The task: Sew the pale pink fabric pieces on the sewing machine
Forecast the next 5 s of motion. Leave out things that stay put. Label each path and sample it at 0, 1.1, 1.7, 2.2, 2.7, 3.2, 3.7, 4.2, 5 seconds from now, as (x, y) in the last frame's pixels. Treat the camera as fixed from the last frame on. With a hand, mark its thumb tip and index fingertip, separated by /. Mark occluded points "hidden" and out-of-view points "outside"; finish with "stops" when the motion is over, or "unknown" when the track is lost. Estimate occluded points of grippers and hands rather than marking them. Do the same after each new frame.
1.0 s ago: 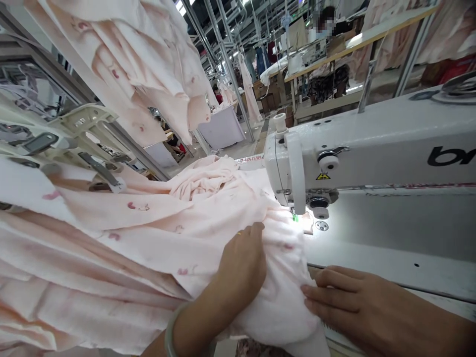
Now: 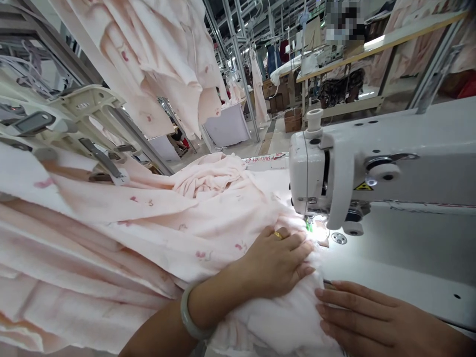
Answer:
pale pink printed fabric garment: (222, 236) (223, 230) (226, 226) (225, 224) (225, 224) (222, 227) (224, 224) (223, 217) (222, 223)
left hand: (315, 268)/(311, 246) (294, 250)/(305, 243) (295, 237)/(295, 237) (286, 232)/(293, 232) (293, 244)/(303, 248) (313, 269)/(301, 261) (299, 240)/(291, 245) (296, 231)/(287, 240) (308, 257)/(304, 258)
right hand: (354, 340)/(317, 332) (353, 323)/(313, 304) (354, 303)/(318, 284) (350, 303)/(317, 283) (344, 299)/(312, 272) (343, 280)/(319, 262) (334, 279)/(312, 269) (334, 262)/(308, 251) (338, 274)/(331, 286)

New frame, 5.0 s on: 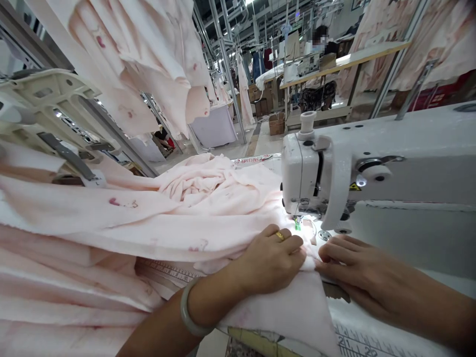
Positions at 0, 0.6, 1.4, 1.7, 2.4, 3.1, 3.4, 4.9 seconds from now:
left hand: (298, 256)/(294, 257) (298, 260)/(303, 256) (296, 249)/(298, 246) (293, 244)/(297, 239) (294, 246)/(287, 245) (290, 248)/(290, 249) (289, 245)/(290, 250) (296, 250)/(296, 247)
right hand: (327, 272)/(321, 284) (329, 275)/(317, 283) (320, 263)/(299, 235) (329, 257)/(307, 252) (320, 246)/(304, 243) (328, 251)/(307, 252) (333, 257)/(305, 254) unknown

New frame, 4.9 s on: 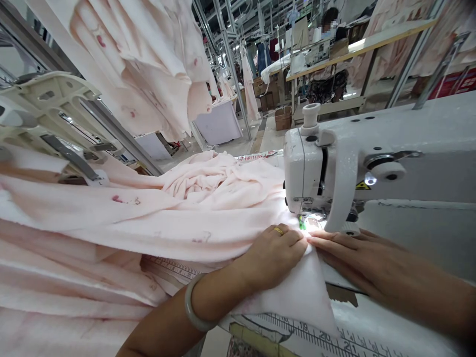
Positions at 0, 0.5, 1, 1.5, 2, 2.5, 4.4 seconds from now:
left hand: (300, 249)/(301, 247) (298, 242)/(301, 240) (290, 239)/(291, 241) (292, 240)/(297, 239) (267, 245)/(280, 240) (303, 270)/(284, 259) (311, 291)/(306, 286)

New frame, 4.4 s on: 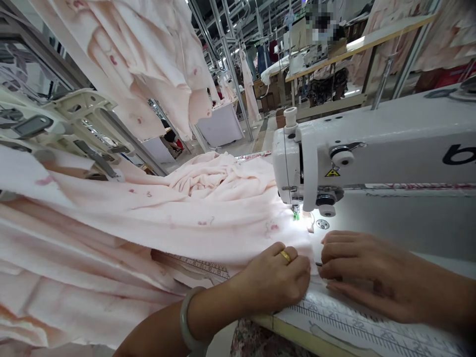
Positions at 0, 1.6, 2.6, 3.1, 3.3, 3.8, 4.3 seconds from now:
pale pink printed fabric garment: (217, 215) (218, 212) (220, 205) (219, 206) (221, 201) stops
left hand: (302, 270)/(298, 267) (289, 240)/(303, 230) (284, 233)/(284, 232) (283, 229)/(286, 230) (282, 220)/(289, 217) (293, 237)/(298, 239) (290, 231)/(297, 230)
right hand: (325, 283)/(322, 287) (325, 285)/(320, 299) (319, 260)/(297, 253) (314, 263)/(301, 251) (310, 261)/(298, 238) (321, 240)/(309, 233) (317, 247)/(298, 230)

